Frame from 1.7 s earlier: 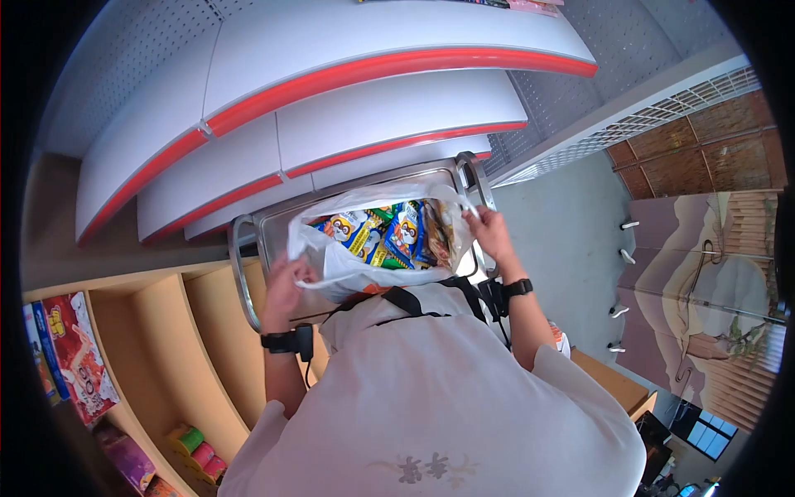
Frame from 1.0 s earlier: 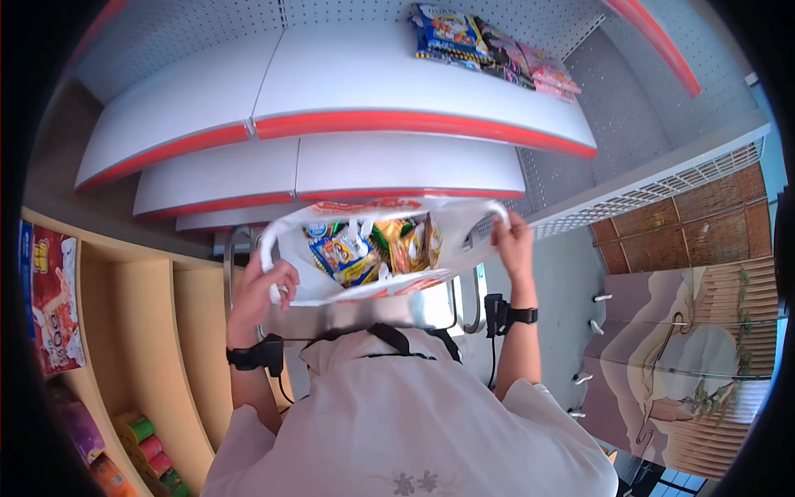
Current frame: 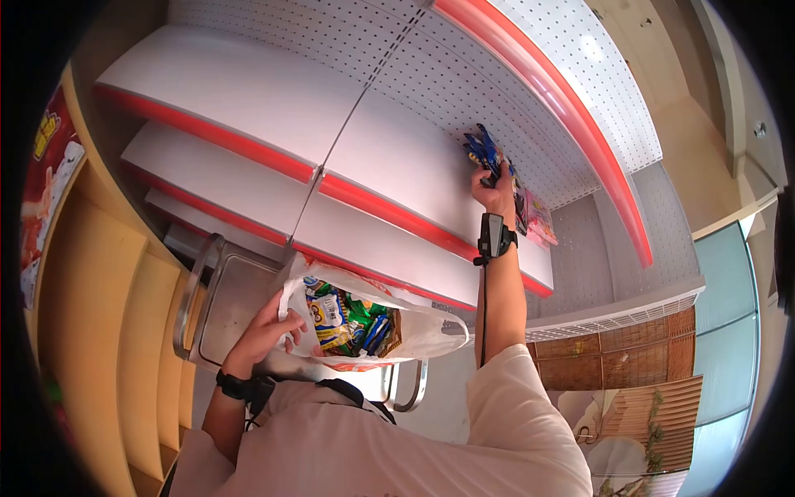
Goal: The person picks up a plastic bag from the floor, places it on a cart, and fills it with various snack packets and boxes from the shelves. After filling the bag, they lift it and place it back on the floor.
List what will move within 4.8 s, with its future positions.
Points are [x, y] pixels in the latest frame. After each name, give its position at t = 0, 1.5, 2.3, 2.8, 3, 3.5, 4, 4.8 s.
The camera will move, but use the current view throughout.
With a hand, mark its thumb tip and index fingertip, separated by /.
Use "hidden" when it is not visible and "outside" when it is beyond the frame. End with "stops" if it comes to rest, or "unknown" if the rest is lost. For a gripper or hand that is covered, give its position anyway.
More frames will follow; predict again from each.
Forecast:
white plastic bag: [363, 321] [354, 322] [339, 320] [342, 320] [336, 320] [344, 323] stops
bunch of blue snack packets: [483, 152] [336, 316] stops
bunch of black and red snack packets: [517, 203] [517, 203] [470, 227] [335, 348] [330, 358] stops
single black and pink snack packet: hidden hidden hidden hidden hidden [340, 376] [403, 390] [312, 310]
left hand: [300, 320]/[300, 289] [293, 313]/[287, 271] [291, 311]/[284, 274] [291, 311]/[301, 282] [290, 307]/[297, 279] [312, 321]/[307, 289] [304, 315]/[299, 284] [297, 308]/[297, 285]
right hand: [501, 160]/[488, 158] [443, 307]/[433, 288] [466, 261]/[461, 260] [356, 356]/[358, 343] [367, 364]/[368, 358] [353, 389]/[347, 370] [418, 409]/[414, 409] [546, 266]/[544, 266]

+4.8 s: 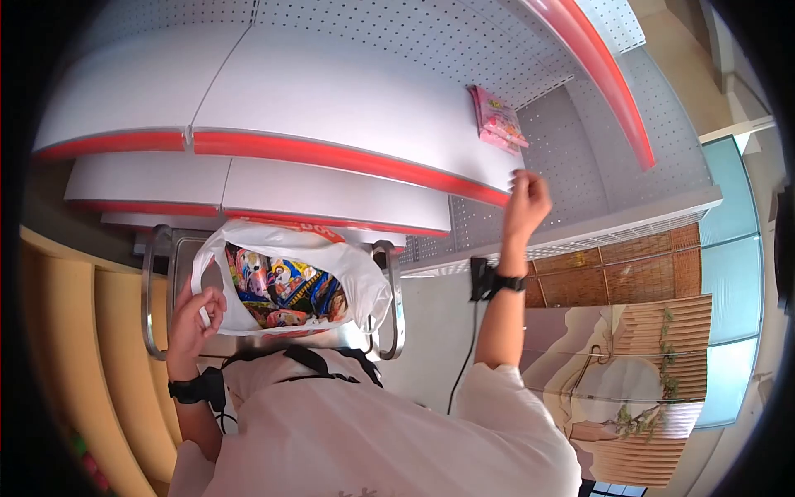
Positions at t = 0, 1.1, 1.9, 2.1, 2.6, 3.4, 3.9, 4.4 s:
white plastic bag: [292, 281] [289, 288] [285, 307] [262, 313] [209, 320] [202, 317] [202, 317] [200, 307]
bunch of pink snack packets: [498, 119] [280, 289] [238, 307] stops
left hand: [206, 287]/[207, 260] [196, 309]/[202, 266] [195, 377]/[180, 334] [193, 410]/[169, 375] [196, 454]/[160, 412] unknown
right hand: [512, 172]/[510, 173] [300, 322]/[313, 290] [383, 264]/[371, 240] [347, 259]/[330, 228] [187, 221]/[180, 189] [139, 354]/[123, 339] [222, 308]/[205, 274] [214, 267]/[208, 258]

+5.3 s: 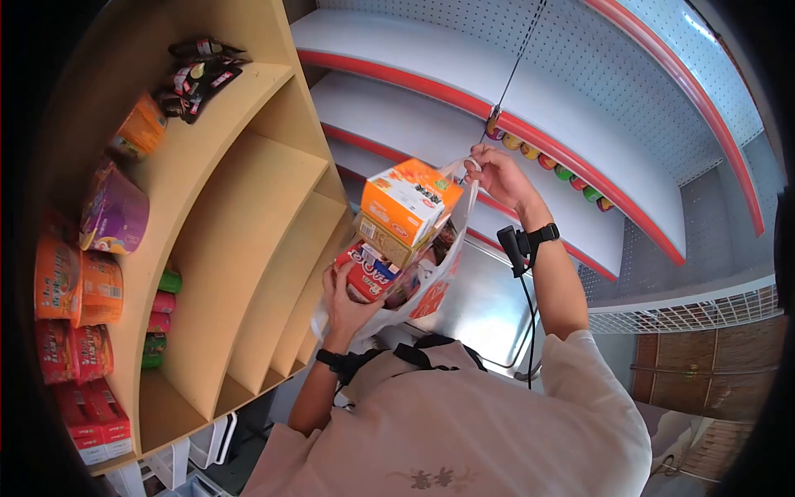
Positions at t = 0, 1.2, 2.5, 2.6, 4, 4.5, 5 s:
white plastic bag: [422, 273] [403, 271] [384, 274] [385, 275] [404, 261] [406, 254] [408, 271]
stack of snack boxes: [397, 226] [392, 257] [384, 252] [384, 256] [398, 261] [407, 278] [407, 278]
left hand: [383, 295]/[354, 261] [393, 296]/[359, 254] [307, 297]/[312, 291] [307, 295]/[312, 286] [360, 285]/[358, 264] [335, 305]/[328, 279] [332, 296]/[322, 282]
right hand: [475, 158]/[473, 155] [407, 257]/[402, 225] [413, 263]/[396, 227] [409, 275]/[390, 238] [416, 291]/[408, 272] [488, 172]/[484, 176] [483, 193]/[476, 195]

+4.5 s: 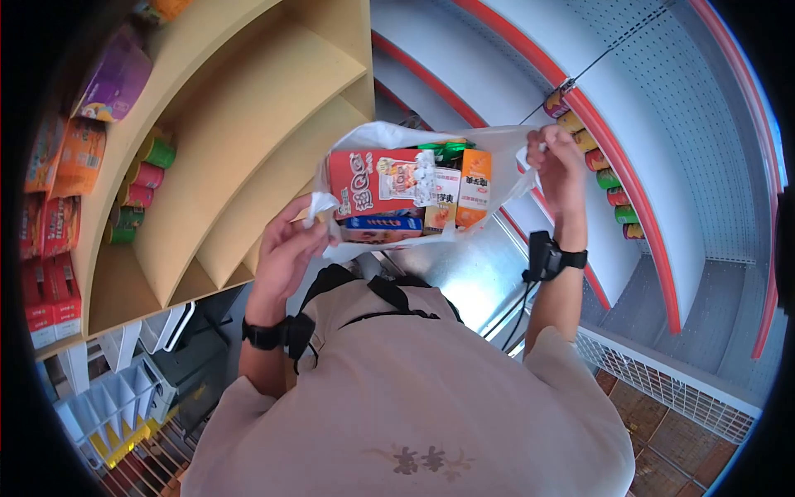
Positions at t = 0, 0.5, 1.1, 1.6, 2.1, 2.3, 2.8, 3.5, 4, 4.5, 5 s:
white plastic bag: [416, 193] [413, 212] [429, 210] [423, 206] [432, 209] [440, 202] [438, 197] [430, 204] [428, 222] [429, 219] [422, 214]
bunch of long black sausage packs: outside outside outside outside outside outside outside outside [448, 209] [442, 207] [441, 208]
left hand: [315, 223]/[318, 192] [319, 211]/[314, 193] [326, 214]/[334, 171] [293, 192]/[299, 164] outside outside outside [242, 15]/outside [411, 254]/[414, 176] [406, 215]/[436, 163] [401, 217]/[445, 170]
right hand: [542, 141]/[536, 143] [525, 160]/[517, 160] [543, 183]/[536, 180] [523, 172]/[521, 162] [535, 199]/[528, 195] [531, 209]/[527, 205] [526, 194]/[518, 192] [534, 169]/[524, 161] [559, 153]/[541, 153] [465, 259]/[455, 196] [480, 229]/[492, 187]

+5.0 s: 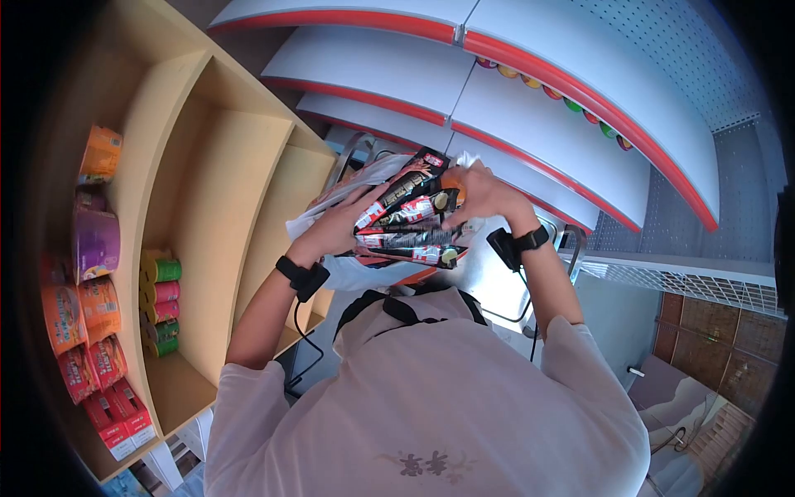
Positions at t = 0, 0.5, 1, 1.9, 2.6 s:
white plastic bag: [391, 230] [401, 217] [396, 215] [395, 230] [396, 232]
bunch of long black sausage packs: [412, 214] [397, 211] [399, 211] [385, 199] [375, 204]
left hand: [373, 242]/[388, 182] [368, 211]/[375, 161] [365, 211]/[388, 169] [381, 225]/[382, 216] [412, 232]/[429, 209]
right hand: [452, 219]/[449, 171] [457, 181]/[459, 143] [433, 199]/[422, 162] [474, 202]/[468, 179] [447, 215]/[448, 185]

